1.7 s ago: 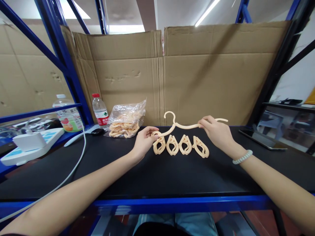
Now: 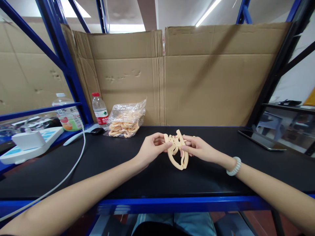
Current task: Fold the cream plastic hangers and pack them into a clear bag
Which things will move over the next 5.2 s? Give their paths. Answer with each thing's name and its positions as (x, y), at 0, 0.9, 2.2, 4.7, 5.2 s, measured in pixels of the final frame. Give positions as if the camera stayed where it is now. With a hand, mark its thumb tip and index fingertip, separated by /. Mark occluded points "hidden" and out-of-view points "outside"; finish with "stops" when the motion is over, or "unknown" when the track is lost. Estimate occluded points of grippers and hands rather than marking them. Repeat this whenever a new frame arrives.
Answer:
cream folding plastic hanger: (177, 151) (178, 154) (145, 149) (153, 137) (153, 137)
left hand: (174, 144)/(170, 140) (175, 144)/(173, 139) (160, 138)/(159, 136) (148, 130)/(152, 126) (137, 122)/(133, 108)
right hand: (180, 148)/(173, 143) (178, 149)/(171, 146) (187, 144)/(183, 137) unknown

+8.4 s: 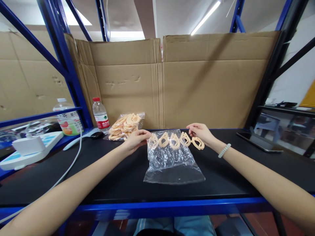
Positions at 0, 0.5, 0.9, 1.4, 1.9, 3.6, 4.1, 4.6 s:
cream folding plastic hanger: (198, 143) (198, 143) (198, 143) (198, 143) hidden hidden (189, 171) (183, 156)
clear plastic bag: (172, 159) (183, 159) (177, 158) (180, 158) (180, 164) (189, 167) (183, 166) (179, 167)
left hand: (154, 135)/(150, 136) (150, 133)/(147, 131) (156, 137)/(151, 128) (172, 167)/(174, 150) (170, 175)/(177, 160) (174, 203)/(195, 185) (171, 203)/(192, 176) (169, 204)/(191, 175)
right hand: (187, 127)/(186, 129) (184, 134)/(183, 132) (183, 134)/(182, 130) (199, 127)/(193, 125) unknown

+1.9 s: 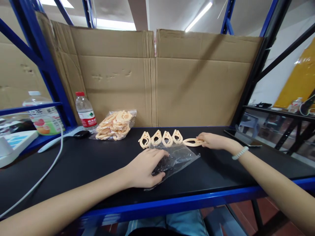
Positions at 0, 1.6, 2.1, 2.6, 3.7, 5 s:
cream folding plastic hanger: (177, 137) (177, 137) (177, 137) (177, 137) (194, 149) (167, 172)
cream folding plastic hanger: hidden hidden (183, 169) (175, 154) (176, 158) (176, 158)
clear plastic bag: (172, 162) (182, 165) (175, 164) (172, 165) (177, 171) (176, 170)
left hand: (162, 173)/(170, 158) (167, 202)/(187, 182) (164, 202)/(185, 173) (162, 203)/(183, 172) (165, 199)/(173, 182) (162, 199)/(169, 174)

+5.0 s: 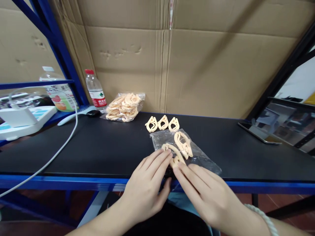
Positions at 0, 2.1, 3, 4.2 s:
cream folding plastic hanger: (163, 123) (163, 123) (163, 123) (196, 133)
cream folding plastic hanger: (174, 125) (199, 176) (178, 142) (178, 142)
cream folding plastic hanger: (173, 155) (162, 142) stops
right hand: (189, 185)/(174, 170) (230, 215)/(210, 197) (185, 136)/(186, 139) (204, 139)/(202, 139)

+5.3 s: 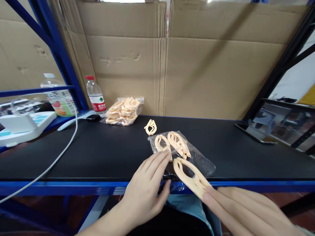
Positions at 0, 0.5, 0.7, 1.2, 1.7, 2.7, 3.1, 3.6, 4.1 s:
cream folding plastic hanger: (151, 127) (151, 127) (151, 127) (153, 128) (194, 136) (192, 166) (168, 142) (168, 143) (175, 152)
cream folding plastic hanger: (191, 177) (171, 153) (176, 144) (176, 144) (176, 144) (176, 144) (176, 144) (176, 144) (181, 153)
cream folding plastic hanger: (178, 144) (178, 144) (178, 144) (178, 144) (178, 144) (178, 144) (178, 144) (178, 144) (186, 153)
cream folding plastic hanger: (163, 146) (163, 146) (163, 146) (163, 146) (163, 146) (163, 146) (163, 146) (163, 146) (165, 156)
cream folding plastic hanger: (181, 144) (181, 144) (181, 144) (181, 144) (181, 144) (181, 144) (181, 144) (181, 144) (189, 152)
clear plastic bag: (181, 159) (175, 158) (172, 158) (177, 160) (178, 160) (178, 158) (172, 158) (178, 159) (176, 157)
right hand: (229, 221)/(207, 207) (183, 171)/(167, 160) (181, 131)/(173, 132) (161, 125)/(151, 123) (207, 143)/(200, 141) (225, 210)/(200, 198) (186, 162)/(177, 150) (200, 163)/(194, 159) (209, 159)/(206, 167)

